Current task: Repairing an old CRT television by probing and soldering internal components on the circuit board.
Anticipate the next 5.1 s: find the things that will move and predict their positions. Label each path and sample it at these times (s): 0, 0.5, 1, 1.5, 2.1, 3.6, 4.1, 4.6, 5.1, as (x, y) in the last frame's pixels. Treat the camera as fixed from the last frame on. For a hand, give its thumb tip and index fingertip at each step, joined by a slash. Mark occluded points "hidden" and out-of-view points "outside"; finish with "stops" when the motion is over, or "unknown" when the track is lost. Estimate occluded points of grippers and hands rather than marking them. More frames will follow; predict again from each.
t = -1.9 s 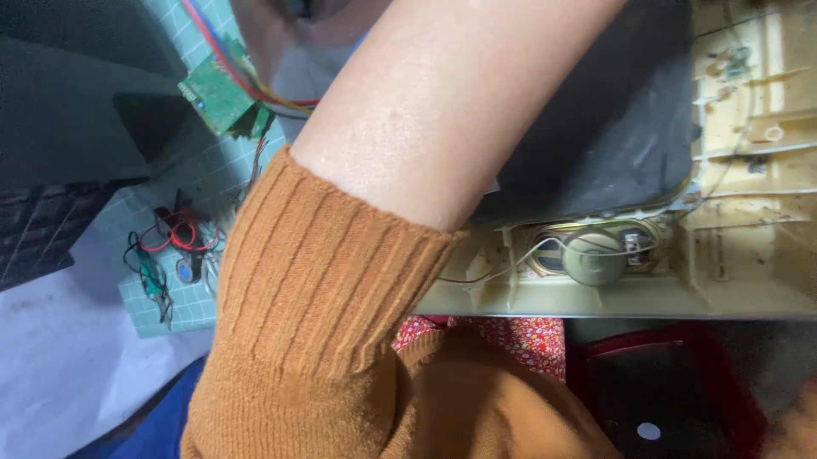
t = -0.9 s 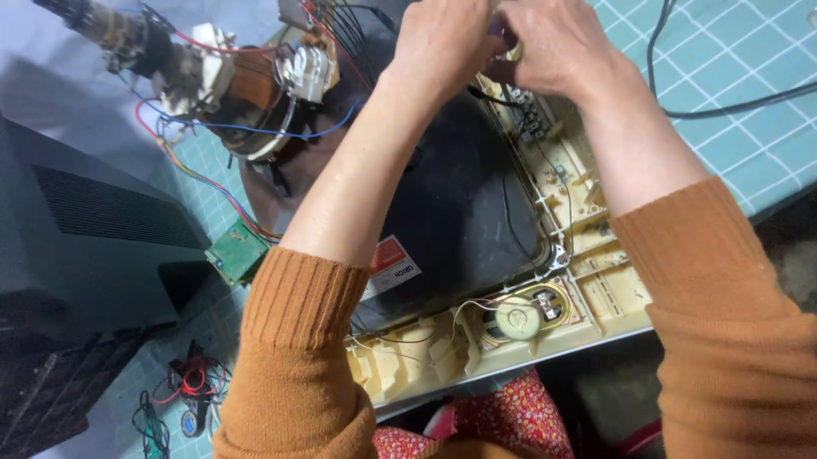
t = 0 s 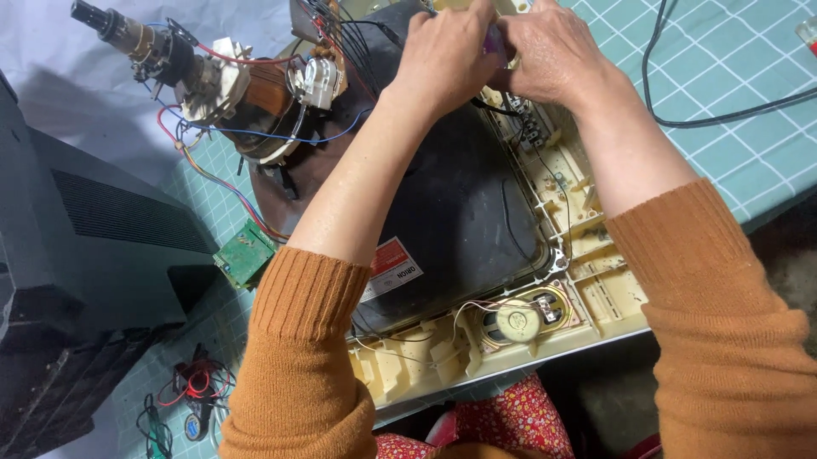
left hand: (484, 49)/(487, 23) (501, 46)/(482, 32) (498, 48)/(479, 36) (503, 53)/(477, 36) (515, 47)/(478, 27) (515, 51)/(475, 29) (506, 37)/(454, 50) (513, 52)/(466, 43) (515, 47)/(480, 29)
right hand: (508, 71)/(514, 60) (490, 76)/(517, 63) (491, 73)/(513, 61) (489, 78)/(515, 64) (503, 73)/(513, 67) (501, 71)/(518, 67) (489, 83)/(500, 64) (510, 73)/(511, 63) (512, 58)/(490, 12)

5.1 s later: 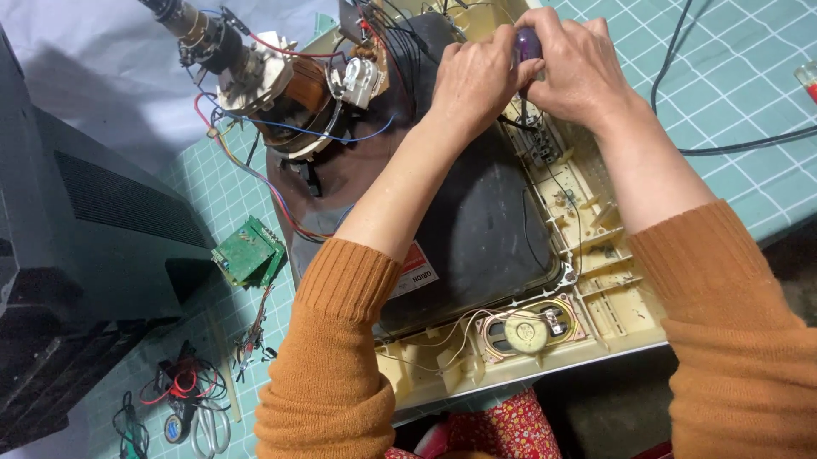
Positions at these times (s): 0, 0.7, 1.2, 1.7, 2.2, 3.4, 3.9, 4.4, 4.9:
purple-handled screwdriver: (527, 46) (524, 53) (525, 54) (517, 56) (515, 55) (521, 62) (532, 66) (521, 65) (521, 63)
left hand: (540, 64)/(506, 45) (490, 99)/(503, 69) (492, 299)/(490, 278) (377, 385)/(368, 372) (378, 382)/(370, 371) (483, 262)/(502, 243) (502, 73)/(517, 39) (501, 58)/(503, 65) (497, 61)/(505, 62)
right hand: (537, 74)/(521, 29) (524, 76)/(511, 32) (512, 75)/(510, 24) (503, 77)/(509, 33) (509, 72)/(502, 29) (513, 87)/(515, 60) (551, 78)/(529, 76) (532, 83)/(524, 77) (515, 82)/(530, 77)

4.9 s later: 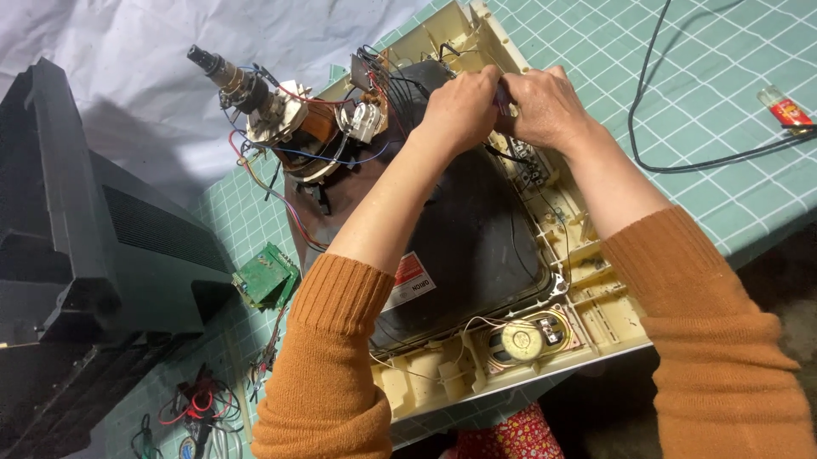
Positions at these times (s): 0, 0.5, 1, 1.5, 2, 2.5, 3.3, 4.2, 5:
left hand: (480, 95)/(488, 96) (489, 92)/(488, 88) (490, 92)/(485, 92) (505, 100)/(477, 91) (510, 100)/(479, 93) (485, 102)/(486, 87) (483, 102)/(489, 89) (493, 105)/(481, 92) (490, 105)/(487, 93)
right hand: (498, 113)/(512, 108) (500, 115)/(509, 111) (522, 117)/(510, 113) (527, 118)/(508, 110) (516, 118)/(511, 109) (526, 120)/(514, 115) (519, 118)/(511, 113) (500, 120)/(510, 113) (492, 125)/(510, 115)

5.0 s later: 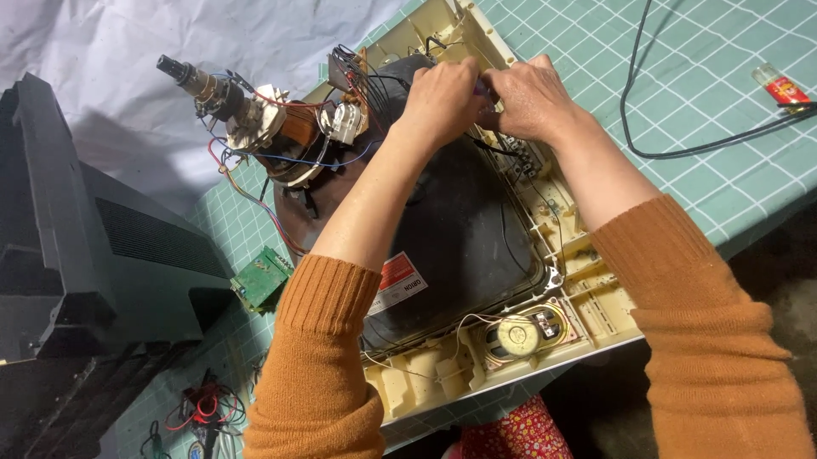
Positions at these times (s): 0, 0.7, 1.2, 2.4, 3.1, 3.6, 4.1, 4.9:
left hand: (474, 99)/(471, 86) (494, 97)/(466, 83) (479, 93)/(472, 85) (492, 98)/(459, 94) (489, 100)/(465, 87) (470, 95)/(469, 90) (465, 102)/(470, 89) (500, 103)/(469, 82)
right hand: (478, 119)/(496, 107) (509, 113)/(498, 108) (502, 113)/(495, 106) (514, 113)/(499, 108) (492, 116)/(497, 107) (488, 117)/(499, 112) (481, 120)/(497, 114) (515, 112)/(496, 111)

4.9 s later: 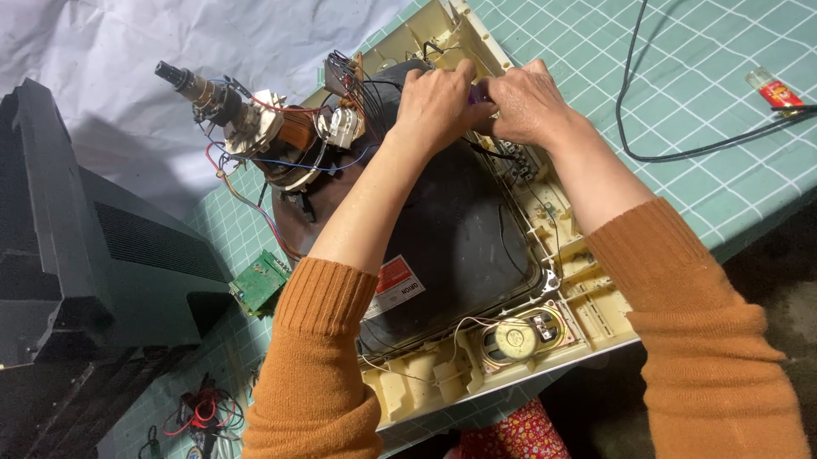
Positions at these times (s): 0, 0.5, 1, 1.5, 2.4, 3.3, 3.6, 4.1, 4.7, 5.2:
left hand: (495, 107)/(464, 86) (480, 100)/(465, 88) (483, 105)/(461, 93) (498, 103)/(457, 94) (475, 97)/(465, 86) (487, 103)/(460, 86) (491, 102)/(471, 85) (488, 97)/(484, 68) (488, 92)/(481, 80) (491, 97)/(478, 82)
right hand: (510, 115)/(492, 114) (504, 115)/(498, 114) (503, 116)/(492, 111) (506, 112)/(493, 111) (490, 115)/(480, 94) (496, 112)/(473, 82) (501, 107)/(481, 79) (501, 113)/(469, 68) (502, 109)/(477, 69) (509, 112)/(475, 73)

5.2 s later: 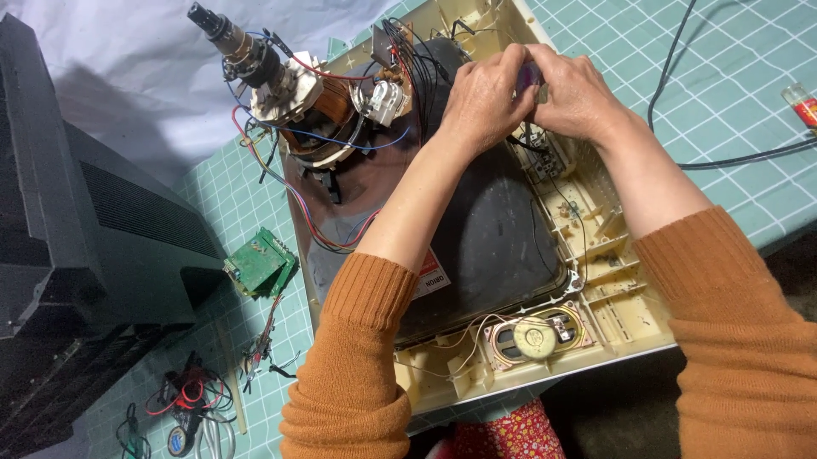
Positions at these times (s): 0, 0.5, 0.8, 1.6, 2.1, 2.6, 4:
right hand: (547, 104)/(516, 58) (541, 102)/(520, 60) (540, 101)/(535, 95) (543, 103)/(517, 65) (539, 99)/(528, 83) (542, 101)/(515, 45) (538, 101)/(531, 93)

